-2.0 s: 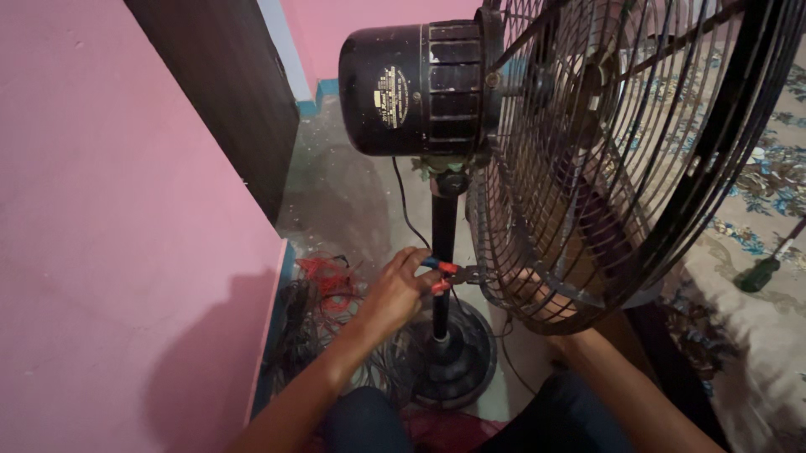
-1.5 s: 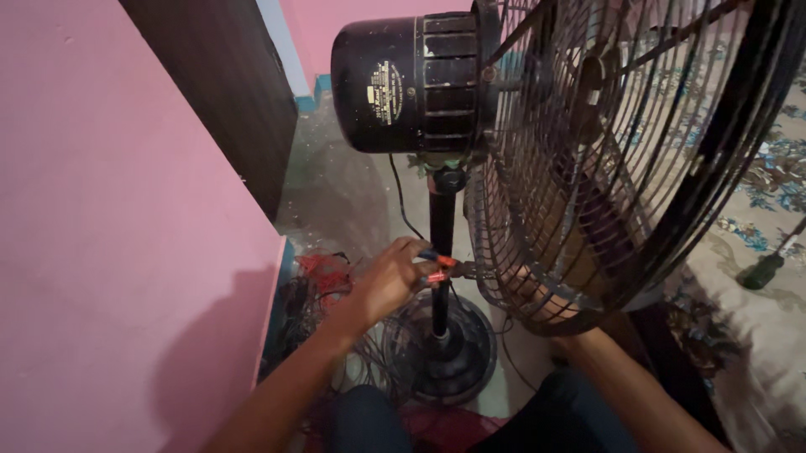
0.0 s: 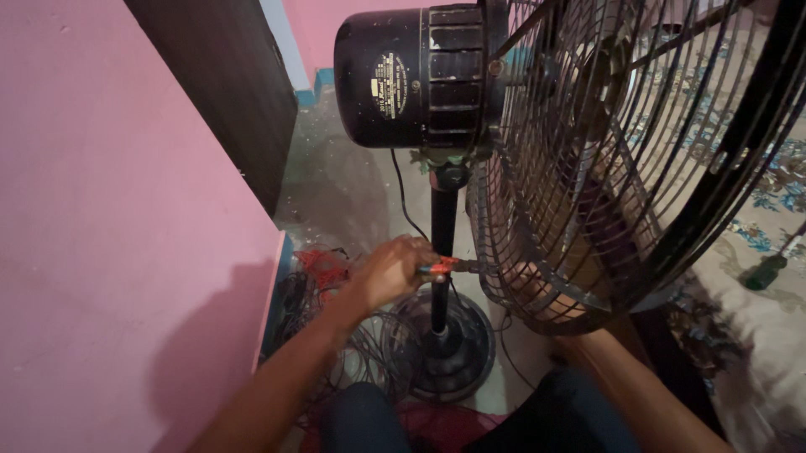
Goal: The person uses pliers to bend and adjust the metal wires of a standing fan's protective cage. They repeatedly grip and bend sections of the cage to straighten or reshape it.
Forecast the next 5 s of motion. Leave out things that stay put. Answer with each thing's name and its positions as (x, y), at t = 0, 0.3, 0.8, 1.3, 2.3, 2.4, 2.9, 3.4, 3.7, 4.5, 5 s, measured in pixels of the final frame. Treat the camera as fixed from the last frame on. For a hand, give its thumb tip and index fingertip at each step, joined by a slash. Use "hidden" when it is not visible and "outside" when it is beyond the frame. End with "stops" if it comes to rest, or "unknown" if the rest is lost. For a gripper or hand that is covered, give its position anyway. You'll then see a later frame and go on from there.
red and blue handled pliers: (446, 266) (445, 277) (434, 299) (449, 294) (470, 266) stops
left hand: (440, 278)/(440, 265) (444, 294)/(450, 292) (443, 313)/(440, 305) (463, 302)/(466, 308) (491, 280)/(489, 264) (492, 276)/(490, 269) (499, 275)/(496, 271) (493, 289)/(490, 267) (492, 289)/(489, 268) (496, 278)/(488, 267) (498, 275)/(492, 270)
right hand: (537, 285)/(535, 281) (536, 287)/(535, 281) (532, 274)/(513, 272) (529, 274)/(516, 269) (508, 292)/(510, 275) (520, 286)/(520, 268) (514, 287)/(506, 282) (530, 280)/(520, 279) (523, 282)/(514, 277) (537, 276)/(521, 271) (537, 275)/(522, 274)

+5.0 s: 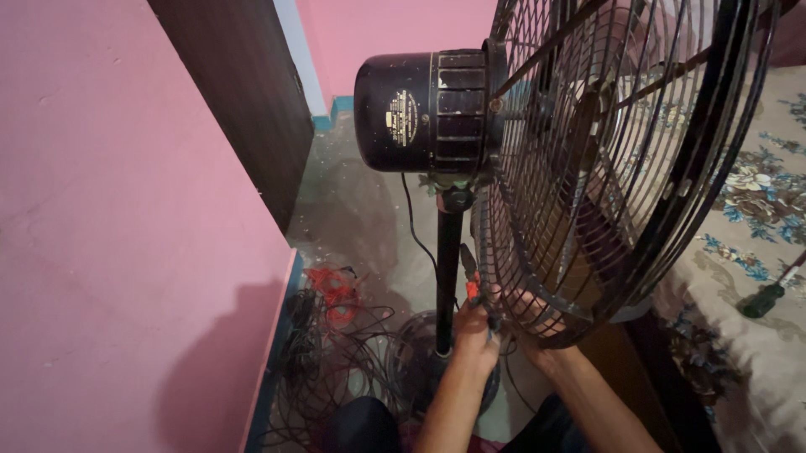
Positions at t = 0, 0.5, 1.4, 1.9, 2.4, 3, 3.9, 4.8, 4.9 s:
red and blue handled pliers: (472, 286) (476, 285) (471, 284) (471, 283) (470, 283) (471, 282) (473, 317) (653, 344) (668, 347)
left hand: (499, 293)/(493, 288) (494, 304)/(495, 286) (495, 299)/(488, 285) (495, 299)/(492, 286) (492, 296)/(485, 283) (490, 288)/(493, 283) (491, 323)/(487, 316) (684, 361)/(673, 358) (701, 366)/(690, 362)
right hand: (537, 293)/(523, 292) (538, 297)/(523, 287) (538, 295)/(517, 290) (536, 294)/(519, 290) (533, 295)/(512, 289) (535, 293)/(514, 288) (507, 314)/(508, 303) outside outside

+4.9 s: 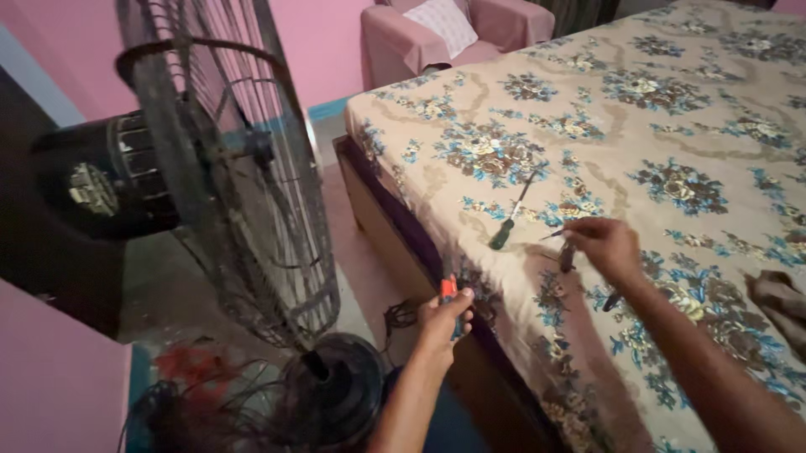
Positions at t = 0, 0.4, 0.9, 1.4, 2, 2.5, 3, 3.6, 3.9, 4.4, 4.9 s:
red and blue handled pliers: (448, 288) (472, 275) (502, 256) (407, 302) (305, 355) (312, 348) (318, 354) (317, 355) (314, 355) (308, 356) (302, 355)
black pedestal fan with wire cage: (217, 195) (217, 195) (217, 195) (217, 195) (206, 206) (226, 198) (202, 206) (202, 205) (219, 202) (210, 202) (202, 204)
left hand: (470, 293)/(466, 293) (493, 286)/(493, 288) (525, 266)/(520, 267) (427, 309)/(425, 313) (322, 358)/(326, 361) (332, 351)/(331, 361) (335, 357)/(329, 360) (331, 360)/(321, 355) (328, 356)/(319, 354) (325, 354)/(318, 358) (321, 352)/(316, 356)
right hand: (570, 236)/(569, 229) (571, 236)/(568, 228) (580, 224)/(578, 218) (433, 268)/(427, 264) (340, 304)/(334, 299) (358, 290)/(339, 288) (348, 298)/(339, 298) (349, 299)/(336, 298) (354, 296)/(344, 297) (353, 294)/(342, 295) (351, 295)/(338, 296)

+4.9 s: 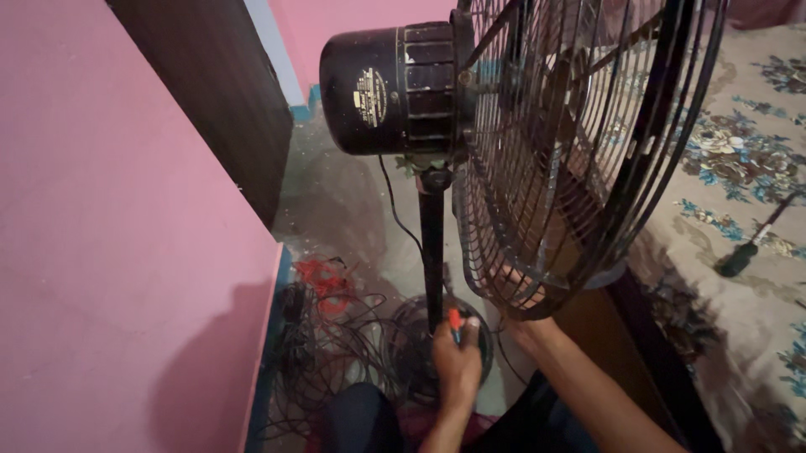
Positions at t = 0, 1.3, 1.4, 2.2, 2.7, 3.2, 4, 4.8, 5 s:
red and blue handled pliers: (453, 315) (467, 310) (465, 309) (462, 274) (459, 269) (449, 269) (454, 270) (449, 265) (449, 265)
black pedestal fan with wire cage: (508, 137) (509, 133) (507, 133) (498, 134) (499, 136) (497, 134) (489, 134) stops
left hand: (474, 320)/(465, 321) (484, 320)/(474, 317) (486, 316)/(478, 319) (477, 277)/(477, 277) (483, 268)/(477, 272) (464, 278)/(465, 272) (465, 273)/(471, 267) stops
right hand: (518, 275)/(503, 270) (522, 267)/(505, 262) (521, 267)/(504, 261) (511, 266)/(495, 261) (506, 241)/(484, 244) (529, 258)/(507, 267) (509, 226)/(495, 262) (509, 241)/(508, 250) (509, 243)/(515, 246)

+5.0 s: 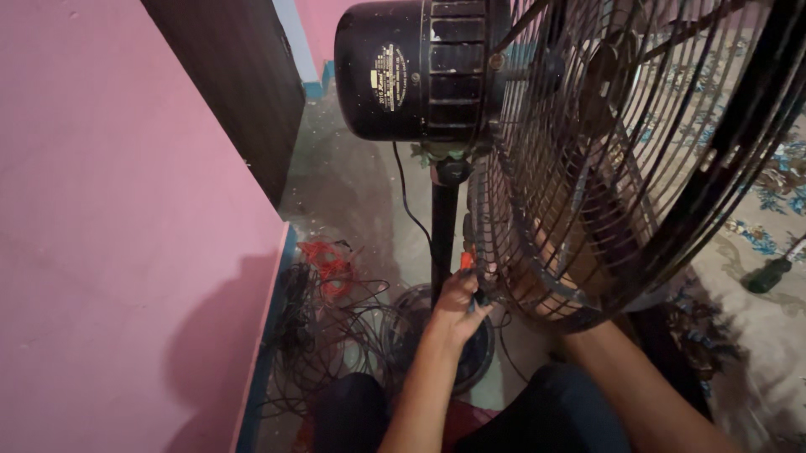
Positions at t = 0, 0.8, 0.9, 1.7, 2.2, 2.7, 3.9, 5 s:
red and blue handled pliers: (467, 260) (471, 260) (470, 256) (472, 264) (478, 285) (502, 402) (528, 359) (466, 338)
black pedestal fan with wire cage: (542, 128) (544, 137) (541, 126) (555, 138) (554, 129) (560, 125) (556, 130) (557, 132)
left hand: (482, 273)/(485, 261) (497, 268)/(489, 262) (491, 265)/(487, 257) (486, 277)/(490, 275) (493, 300)/(493, 297) (523, 410)/(507, 374) (547, 365)/(543, 356) (490, 340)/(489, 340)
right hand: (535, 243)/(542, 247) (521, 247)/(525, 234) (517, 256)/(526, 234) (514, 281)/(510, 271) (527, 277)/(521, 276) (534, 265)/(525, 264) (524, 263)/(516, 263) (534, 273)/(522, 269)

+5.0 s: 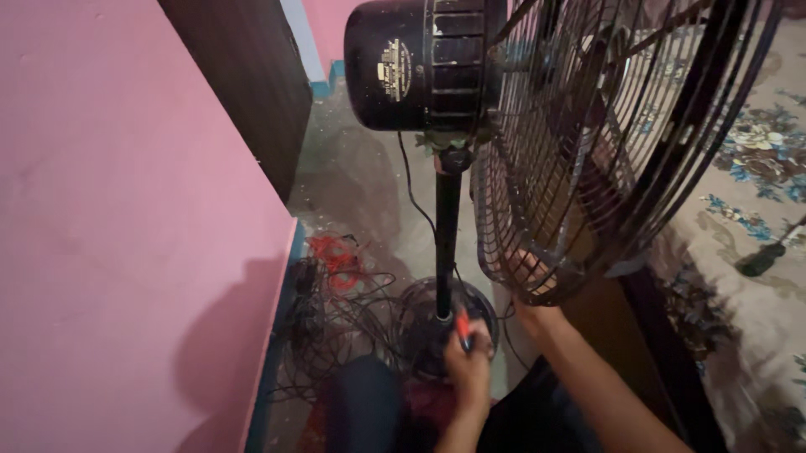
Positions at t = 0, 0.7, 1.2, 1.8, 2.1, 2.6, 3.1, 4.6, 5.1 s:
red and blue handled pliers: (462, 321) (478, 269) (477, 268) (482, 271) (519, 311) (759, 296) outside (533, 355) (481, 265)
black pedestal fan with wire cage: (539, 118) (542, 122) (541, 126) (549, 131) (539, 109) (539, 109) (539, 109) (554, 123) (580, 113)
small metal cage clip: hidden hidden hidden hidden (575, 274) outside outside hidden hidden
left hand: (485, 323)/(484, 323) (492, 260)/(494, 257) (482, 252)/(495, 257) (493, 262)/(494, 260) (521, 298)/(525, 296) (800, 330)/(789, 325) outside (555, 348)/(531, 333) (507, 265)/(498, 244)
right hand: (527, 259)/(516, 257) (511, 267)/(507, 259) (510, 282)/(514, 263) (519, 277)/(522, 270) (578, 280)/(572, 276) outside outside (561, 228)/(541, 232) (576, 222)/(542, 217)

